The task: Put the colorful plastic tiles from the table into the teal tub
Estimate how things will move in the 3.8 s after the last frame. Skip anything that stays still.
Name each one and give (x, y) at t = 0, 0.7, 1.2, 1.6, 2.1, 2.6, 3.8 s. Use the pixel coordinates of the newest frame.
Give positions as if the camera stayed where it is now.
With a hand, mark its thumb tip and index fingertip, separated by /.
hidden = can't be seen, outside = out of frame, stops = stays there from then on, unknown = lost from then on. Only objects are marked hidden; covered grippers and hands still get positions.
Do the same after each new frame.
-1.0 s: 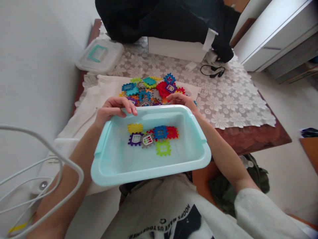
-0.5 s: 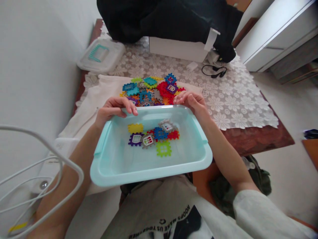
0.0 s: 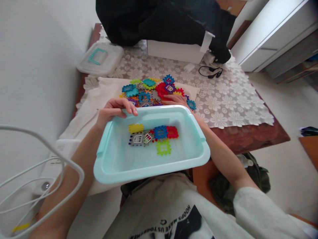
orange window tile: hidden (165, 103) (175, 119) (154, 133) stops
right hand: (166, 107)/(162, 104) (167, 103)/(171, 105) (185, 98)/(179, 103) (169, 104)/(164, 99) (166, 108)/(165, 109) (167, 107)/(165, 109) (165, 109)/(160, 106)

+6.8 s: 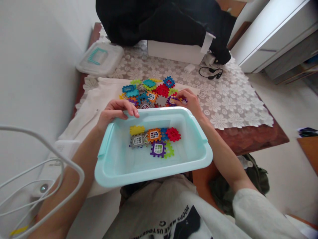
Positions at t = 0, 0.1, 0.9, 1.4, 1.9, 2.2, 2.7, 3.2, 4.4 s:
purple window tile: (174, 100) (175, 101) (177, 107) (167, 131) stops
yellow tile: (176, 100) (177, 100) (167, 120) (157, 133) stops
right hand: (174, 100)/(175, 100) (173, 100)/(176, 101) (180, 103)/(178, 101) (173, 98)/(176, 89) (175, 101)/(174, 99) (170, 106)/(172, 98) (168, 112)/(165, 110) (176, 102)/(173, 101) (225, 89)/(188, 110)

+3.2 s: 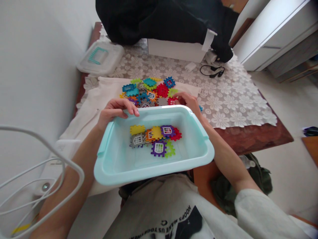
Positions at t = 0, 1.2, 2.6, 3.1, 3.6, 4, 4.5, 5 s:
gray window tile: hidden (195, 112) (174, 130) stops
red tile: hidden hidden hidden hidden hidden (173, 103) (191, 96) (178, 141)
lime green tile: hidden hidden (172, 92) (172, 92) (169, 98) (174, 93) (192, 79) (170, 106)
right hand: (176, 102)/(173, 100) (225, 87)/(188, 109) (170, 103)/(169, 93) (170, 100)/(170, 90) (165, 109)/(164, 94) (169, 105)/(168, 103) (196, 93)/(189, 86) (193, 122)/(170, 108)

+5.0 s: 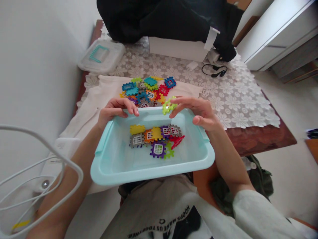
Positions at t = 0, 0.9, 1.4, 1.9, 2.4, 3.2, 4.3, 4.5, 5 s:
lime green tile: (169, 106) (163, 101) stops
red window tile: hidden hidden hidden (179, 103) (180, 101) (135, 153) stops
left hand: (132, 111)/(128, 114) (131, 115)/(130, 115) stops
right hand: (193, 122)/(169, 108) (170, 106)/(169, 105) (171, 111)/(165, 99) (171, 106)/(167, 99) (175, 104)/(174, 100) (188, 90)/(171, 95) (168, 113)/(166, 111) (168, 113)/(166, 111) (181, 93)/(181, 89)

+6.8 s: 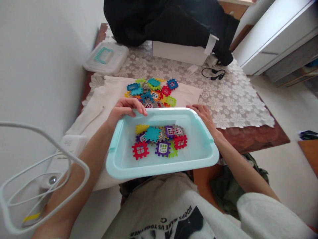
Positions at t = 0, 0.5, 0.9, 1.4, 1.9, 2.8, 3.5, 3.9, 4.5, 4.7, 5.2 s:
red, blue and green tile bunch: hidden hidden hidden (183, 101) (187, 100) (171, 136) (163, 139) stops
red window tile: hidden hidden hidden hidden hidden hidden hidden (196, 102) (164, 153) stops
right hand: (190, 117)/(186, 108) (190, 124)/(181, 113) (188, 118)/(181, 110) (179, 105)/(178, 102) (186, 97)/(182, 99) (174, 100)/(162, 107) (192, 118)/(186, 111) (196, 109)/(197, 100) (163, 108)/(161, 97) (164, 107)/(164, 95) (165, 108)/(163, 100)

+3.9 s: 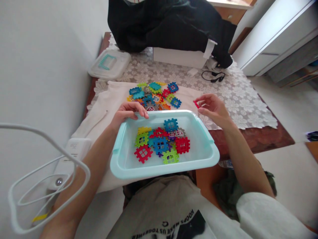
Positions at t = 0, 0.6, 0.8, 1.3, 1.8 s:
red window tile: (197, 104) (165, 155) stops
right hand: (196, 111)/(198, 102) (165, 110)/(163, 99) (165, 109)/(165, 97) (166, 110)/(164, 103) (168, 113)/(169, 105)

